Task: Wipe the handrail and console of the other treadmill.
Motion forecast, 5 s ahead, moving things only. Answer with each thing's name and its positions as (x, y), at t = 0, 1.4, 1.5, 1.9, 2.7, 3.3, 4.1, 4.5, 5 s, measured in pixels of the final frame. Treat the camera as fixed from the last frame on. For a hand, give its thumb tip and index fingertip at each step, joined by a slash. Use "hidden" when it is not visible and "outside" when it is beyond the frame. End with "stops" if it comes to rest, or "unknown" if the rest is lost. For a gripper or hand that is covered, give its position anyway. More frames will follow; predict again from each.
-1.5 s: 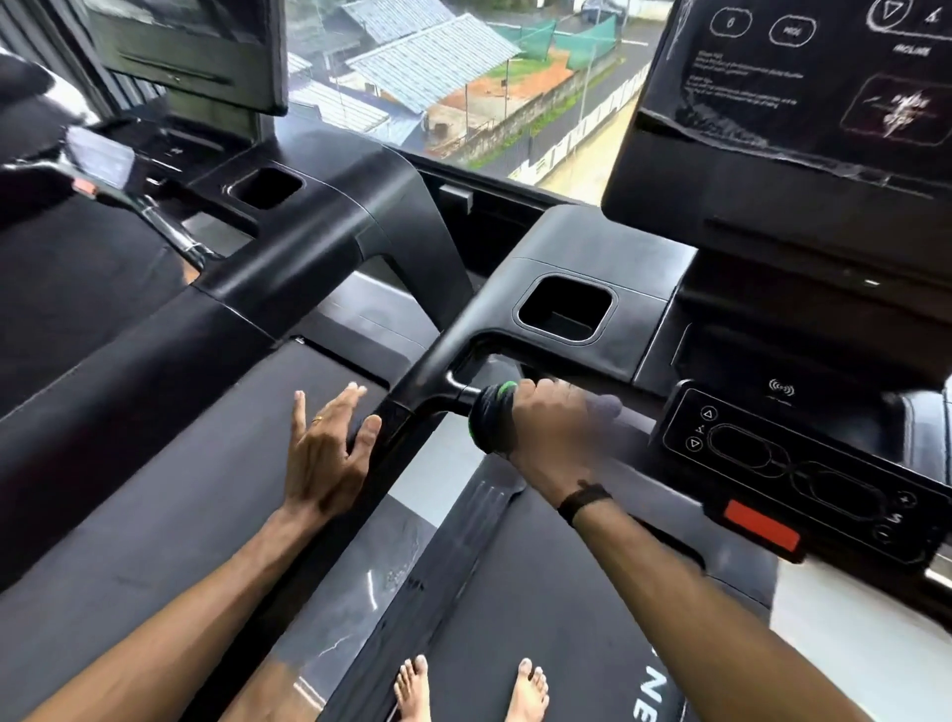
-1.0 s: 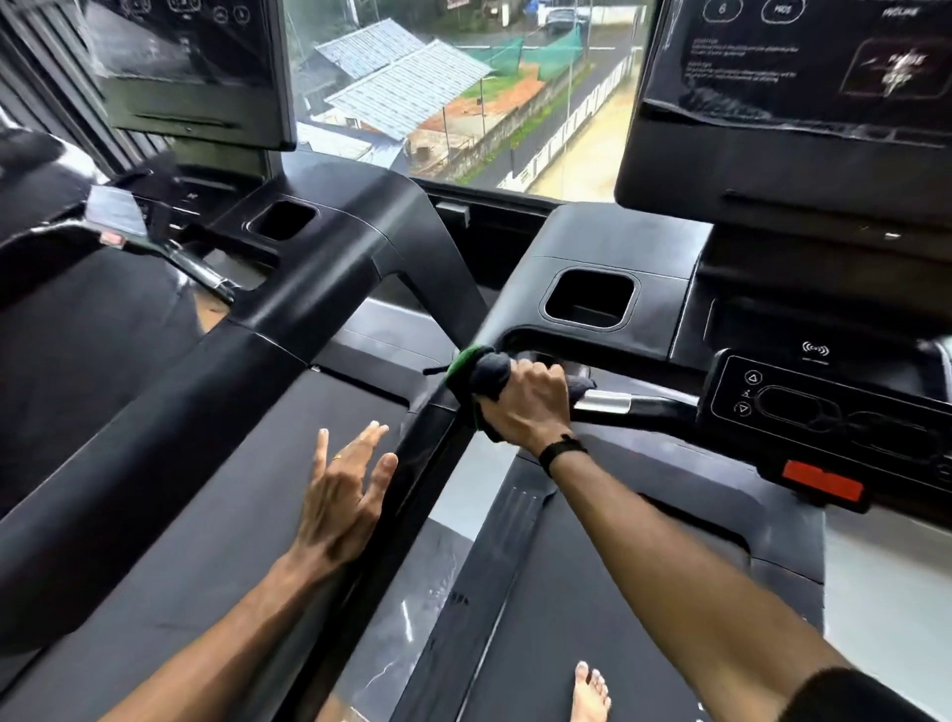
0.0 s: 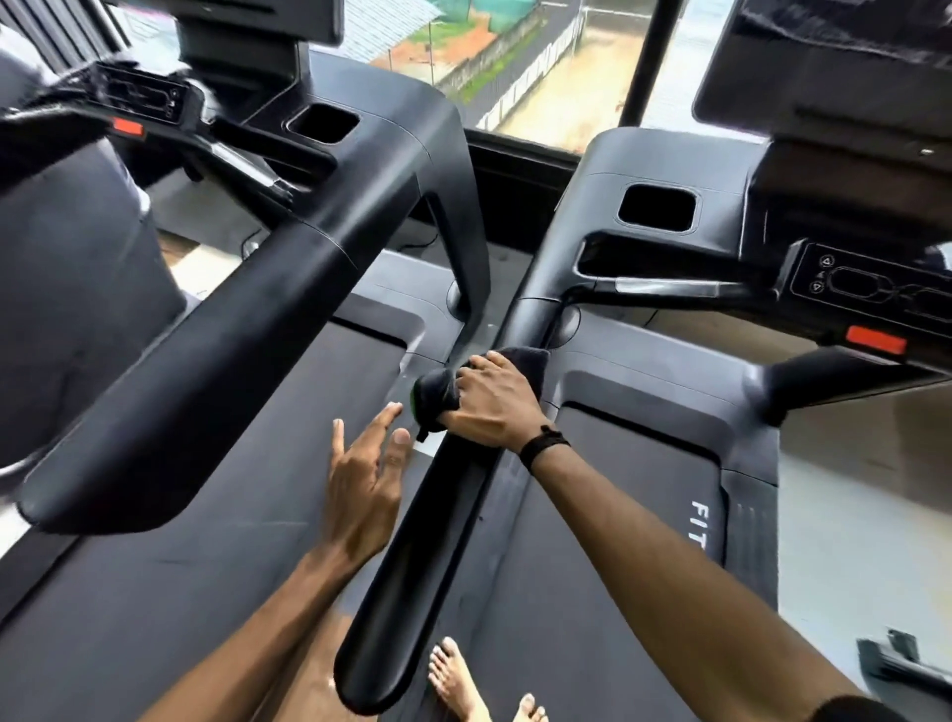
dark gray and green cloth: (443, 395) (394, 602) (389, 622) (454, 603) (482, 460) (493, 460) (558, 316) stops
left hand: (398, 435)/(396, 405) (460, 547)/(458, 475) (465, 545)/(464, 475) (448, 529)/(446, 498) (510, 455)/(482, 430) (501, 366)/(510, 399) (578, 309)/(543, 280) (581, 309)/(547, 280) (574, 298)/(539, 276)

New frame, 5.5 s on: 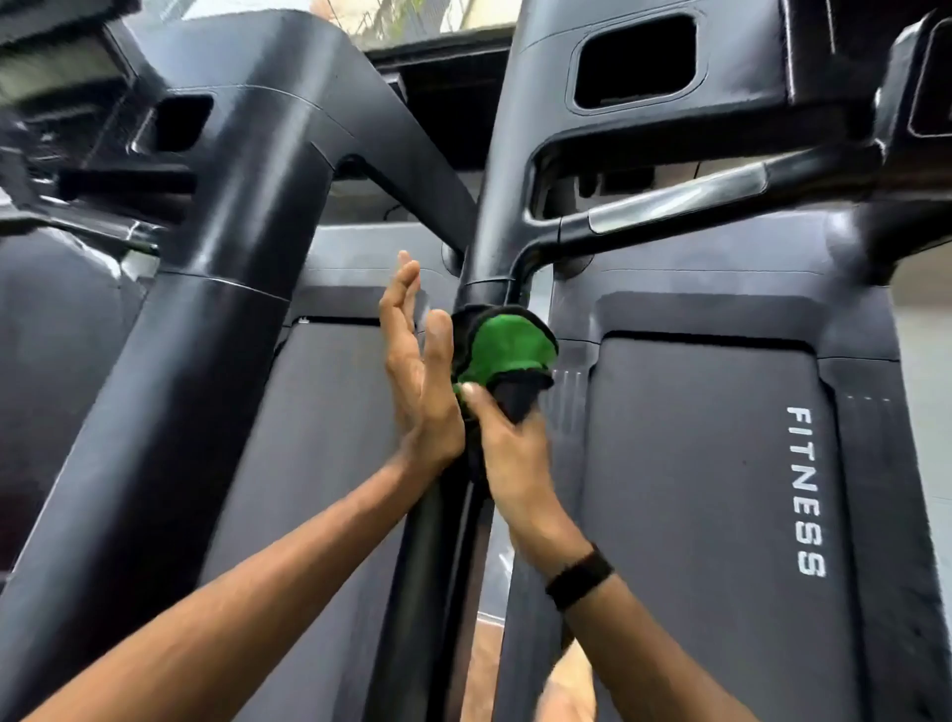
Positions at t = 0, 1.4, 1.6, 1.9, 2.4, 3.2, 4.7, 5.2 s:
dark gray and green cloth: (506, 357) outside (496, 514) outside outside (370, 721) (471, 310) (509, 206)
left hand: (449, 301)/(426, 276) (425, 658)/(395, 548) (413, 626)/(381, 532) (403, 626)/(375, 536) outside (294, 578)/(327, 546) (380, 259)/(406, 280) (434, 114)/(433, 156)
right hand: (456, 386)/(468, 369) (421, 675)/(459, 617) (507, 524)/(515, 510) outside outside outside/(347, 667) (414, 311)/(435, 297) (476, 201)/(480, 178)

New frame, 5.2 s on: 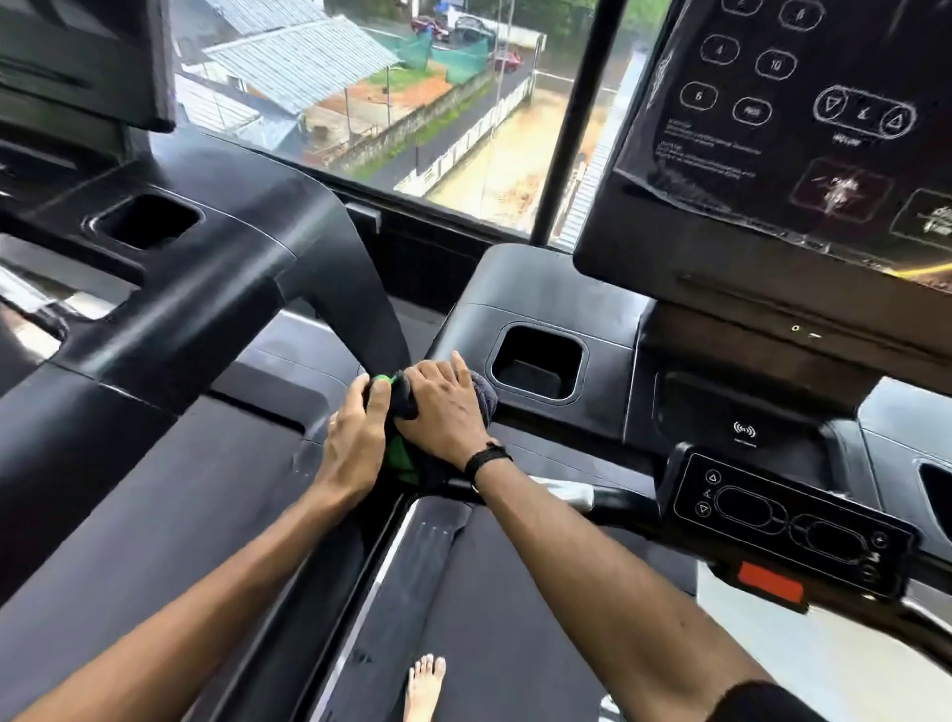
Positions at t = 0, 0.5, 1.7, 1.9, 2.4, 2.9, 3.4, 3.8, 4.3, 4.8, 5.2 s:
dark gray and green cloth: (421, 424) (528, 403) (655, 372) (720, 403) (693, 391) (754, 403) (779, 427) (633, 396) (688, 403) (723, 418) (767, 425)
left hand: (382, 374)/(374, 372) (498, 359)/(482, 349) (650, 365)/(624, 327) (652, 375)/(624, 334) (662, 379)/(628, 328) (658, 380)/(622, 334) (663, 379)/(624, 331) (642, 357)/(605, 325) (646, 366)/(608, 331) (667, 365)/(638, 339) (694, 376)/(658, 346)
right hand: (396, 413)/(406, 392) (543, 398)/(548, 374) (626, 409)/(645, 334) (694, 413)/(737, 350) (642, 400)/(695, 341) (742, 433)/(738, 370) (772, 479)/(748, 418) (614, 448)/(595, 381) (686, 463)/(649, 409) (739, 474)/(707, 421) (775, 485)/(735, 439)

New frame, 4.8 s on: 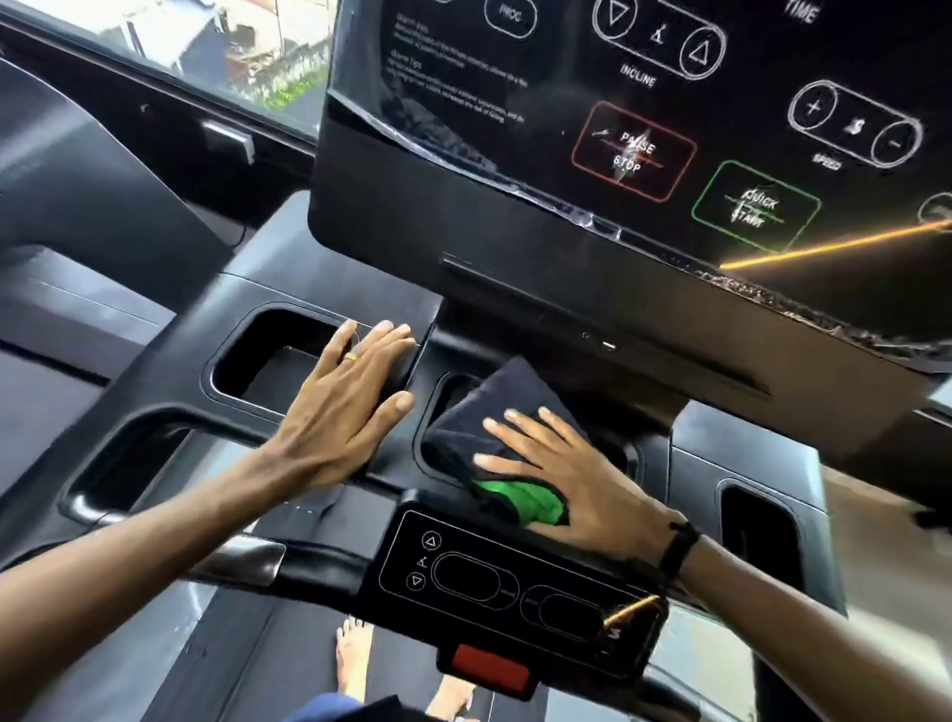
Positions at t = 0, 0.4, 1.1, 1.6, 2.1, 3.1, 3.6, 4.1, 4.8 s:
dark gray and green cloth: (503, 442) (549, 453) (570, 463) (573, 474) (480, 431) (689, 506) (673, 540) (655, 518) (771, 621)
left hand: (410, 383)/(406, 339) (448, 397)/(432, 349) (450, 396)/(431, 353) (454, 413)/(441, 353) (456, 421)/(439, 344) (535, 439)/(532, 382) (542, 461)/(549, 404) (583, 486)/(609, 432) (709, 537)/(740, 491)
right hand: (511, 511)/(481, 447) (545, 527)/(509, 470) (561, 534)/(530, 460) (575, 530)/(534, 482) (453, 491)/(428, 427) (641, 505)/(687, 445) (637, 605)/(657, 519) (647, 585)/(627, 497) (765, 682)/(789, 596)

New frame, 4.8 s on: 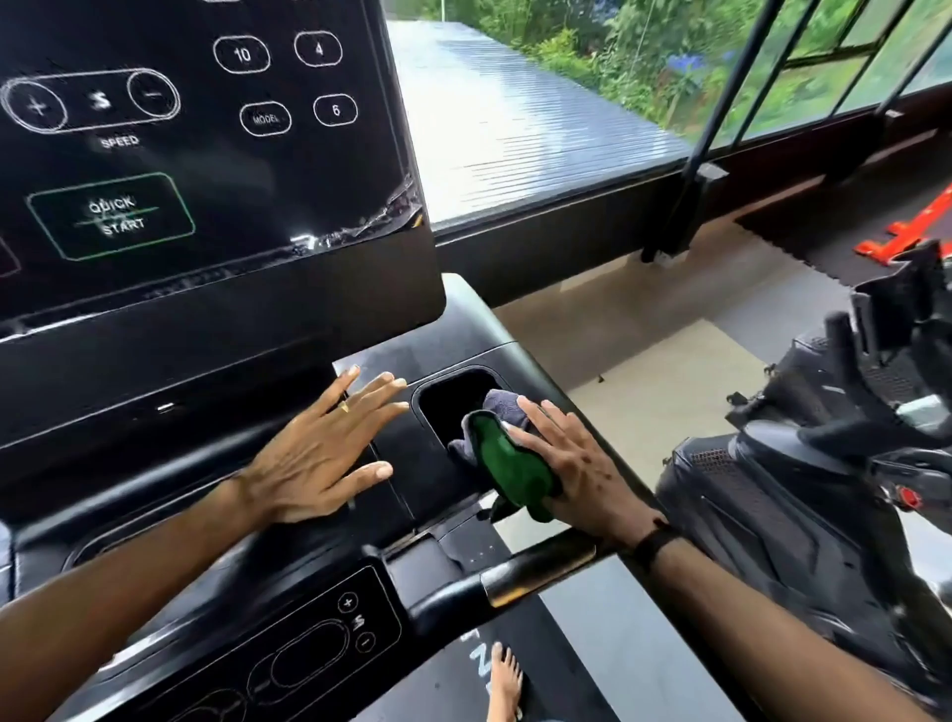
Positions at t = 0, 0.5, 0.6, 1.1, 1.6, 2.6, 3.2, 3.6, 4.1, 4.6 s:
dark gray and green cloth: (510, 454) (547, 438) (545, 430) (490, 360) (482, 330) (481, 335) (424, 353) (500, 367) (403, 381) (446, 441)
left hand: (395, 460)/(402, 400) (421, 429)/(423, 379) (430, 432)/(427, 381) (435, 430)/(423, 369) (439, 408)/(418, 360) (431, 393)/(417, 383) (401, 381)/(381, 421) (399, 381)/(373, 425) (353, 386)/(355, 427) (352, 388)/(353, 428)
right hand: (537, 495)/(506, 427) (534, 421)/(552, 398) (526, 404)/(552, 384) (483, 355)/(493, 328) (490, 299)/(498, 319) (476, 319)/(479, 302) (407, 336)/(395, 309) (505, 349)/(521, 344) (366, 396)/(358, 381) (446, 477)/(439, 424)

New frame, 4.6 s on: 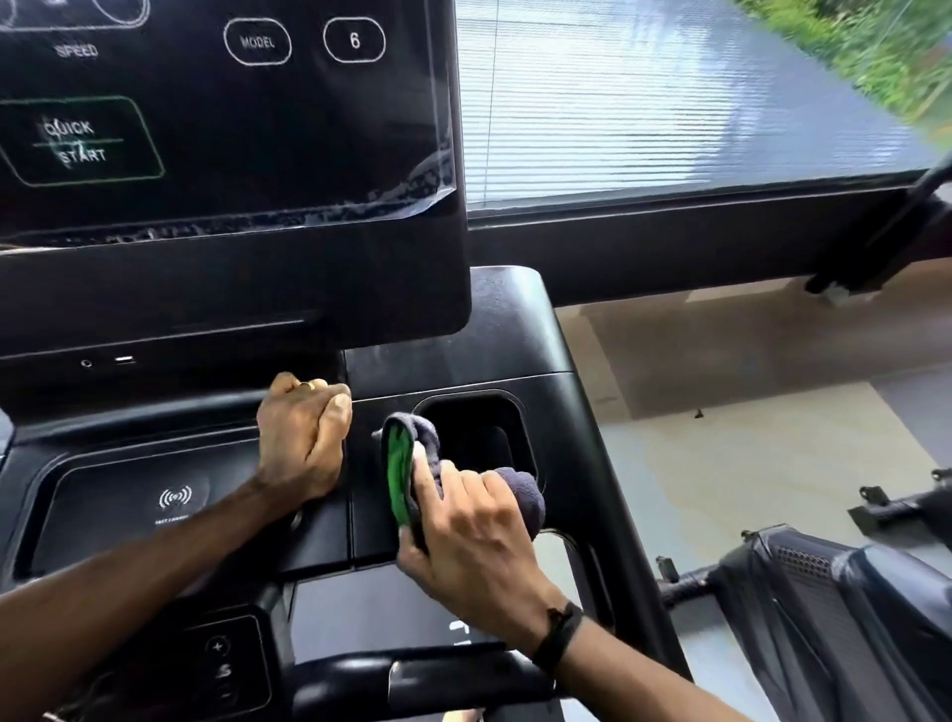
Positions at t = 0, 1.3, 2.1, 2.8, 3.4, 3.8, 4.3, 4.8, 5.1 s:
dark gray and green cloth: (428, 476) (453, 493) (530, 396) (565, 514) (314, 715) (322, 687) (391, 721) (455, 667) (494, 693)
left hand: (332, 388)/(327, 429) (335, 387)/(332, 429) (339, 405)/(338, 434) (399, 431)/(373, 454) (275, 559)/(278, 571) (290, 582)/(267, 619) (278, 600)/(247, 637) (275, 597)/(243, 635) (279, 594)/(251, 622)
right hand: (410, 520)/(430, 452) (440, 440)/(446, 461) (532, 389)/(542, 378) (575, 530)/(565, 484) outside/(322, 647) outside/(341, 680) outside/(386, 665) outside/(473, 673) outside/(510, 669)

